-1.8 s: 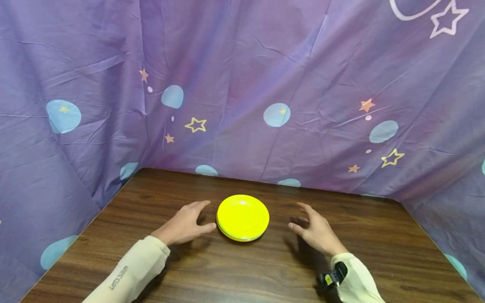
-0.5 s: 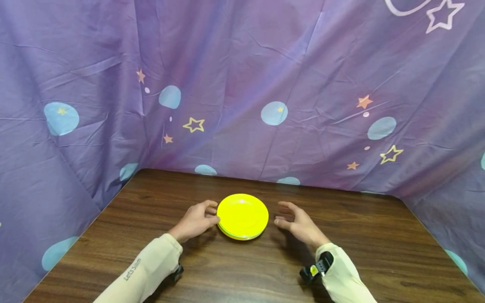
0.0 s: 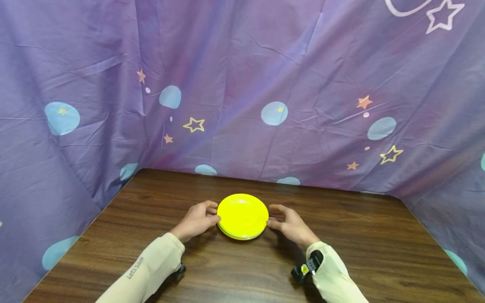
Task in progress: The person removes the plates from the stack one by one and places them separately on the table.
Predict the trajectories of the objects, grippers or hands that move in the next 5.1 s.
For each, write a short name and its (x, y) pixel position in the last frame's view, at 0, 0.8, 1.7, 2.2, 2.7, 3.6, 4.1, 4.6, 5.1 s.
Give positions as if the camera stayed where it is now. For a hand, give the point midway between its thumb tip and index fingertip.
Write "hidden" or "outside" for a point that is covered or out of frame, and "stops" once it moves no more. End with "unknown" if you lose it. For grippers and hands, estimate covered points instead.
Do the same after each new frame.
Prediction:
yellow plastic plate: (242, 215) (242, 214) (238, 215) (235, 215) (234, 215) (221, 210) (206, 203) (192, 199) (184, 198)
left hand: (226, 211) (226, 211) (226, 211) (226, 212) (226, 212) (211, 207) (198, 203) (184, 201) (178, 201)

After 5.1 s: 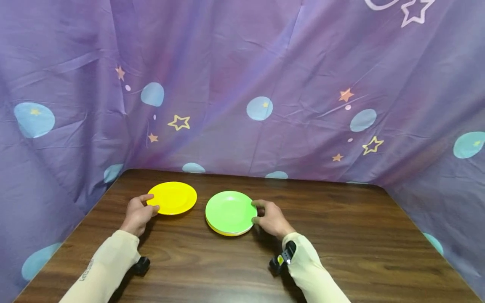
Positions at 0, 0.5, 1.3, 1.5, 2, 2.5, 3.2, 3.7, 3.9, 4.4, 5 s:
left hand: (166, 201) (161, 201) (157, 198) (155, 196) (153, 197) (152, 197) (150, 193) (168, 189) (176, 190) (193, 194) (209, 202)

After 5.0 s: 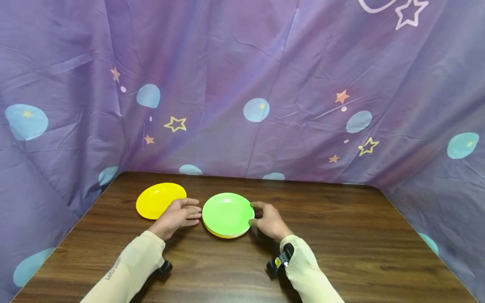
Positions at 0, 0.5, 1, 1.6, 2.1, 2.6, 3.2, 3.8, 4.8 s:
green plastic plate: (228, 214) (226, 214) (224, 214) (219, 215) (218, 216) (214, 215) (206, 216) (193, 221) (167, 238)
left hand: (206, 204) (209, 206) (210, 207) (211, 211) (210, 210) (206, 210) (198, 212) (184, 215) (161, 227)

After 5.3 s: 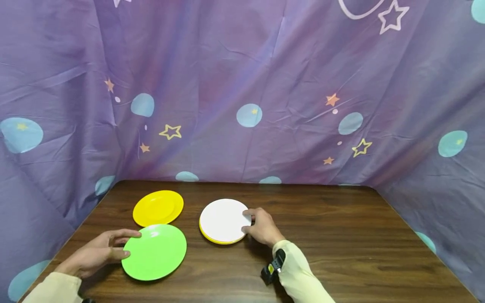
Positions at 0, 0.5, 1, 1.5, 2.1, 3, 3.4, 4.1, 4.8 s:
left hand: (148, 241) (143, 242) (143, 244) (142, 243) (143, 234) (189, 210) (200, 212) (207, 212) (209, 215)

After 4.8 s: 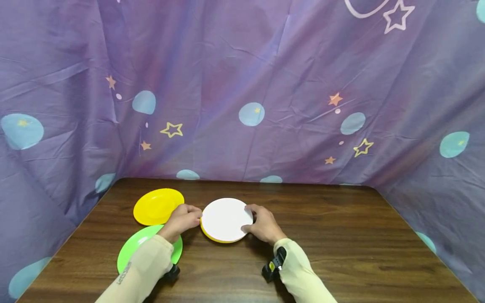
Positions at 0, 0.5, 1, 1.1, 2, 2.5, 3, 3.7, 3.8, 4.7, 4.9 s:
white plastic plate: (227, 220) (227, 220) (228, 219) (228, 219) (231, 220) (237, 219) (246, 215) (260, 204) (262, 202) (267, 202) (266, 202)
right hand: (251, 217) (251, 218) (251, 217) (251, 217) (253, 217) (259, 214) (268, 210) (281, 204) (283, 203) (287, 204) (287, 203)

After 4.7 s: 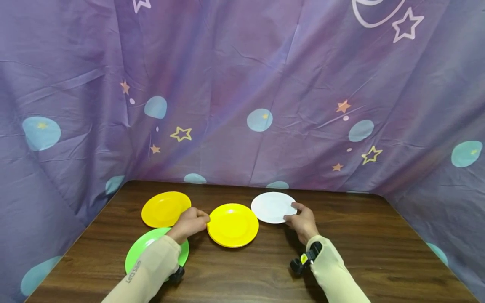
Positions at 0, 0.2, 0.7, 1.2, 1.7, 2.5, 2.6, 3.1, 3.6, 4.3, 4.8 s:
yellow plastic plate: (233, 224) (233, 224) (233, 224) (233, 224) (233, 224) (240, 224) (241, 224) (242, 226) (247, 227) (257, 235) (267, 238)
right hand: (293, 210) (294, 209) (296, 209) (297, 206) (269, 218) (261, 223) (261, 223) (260, 225) (264, 223) (277, 223) (287, 226)

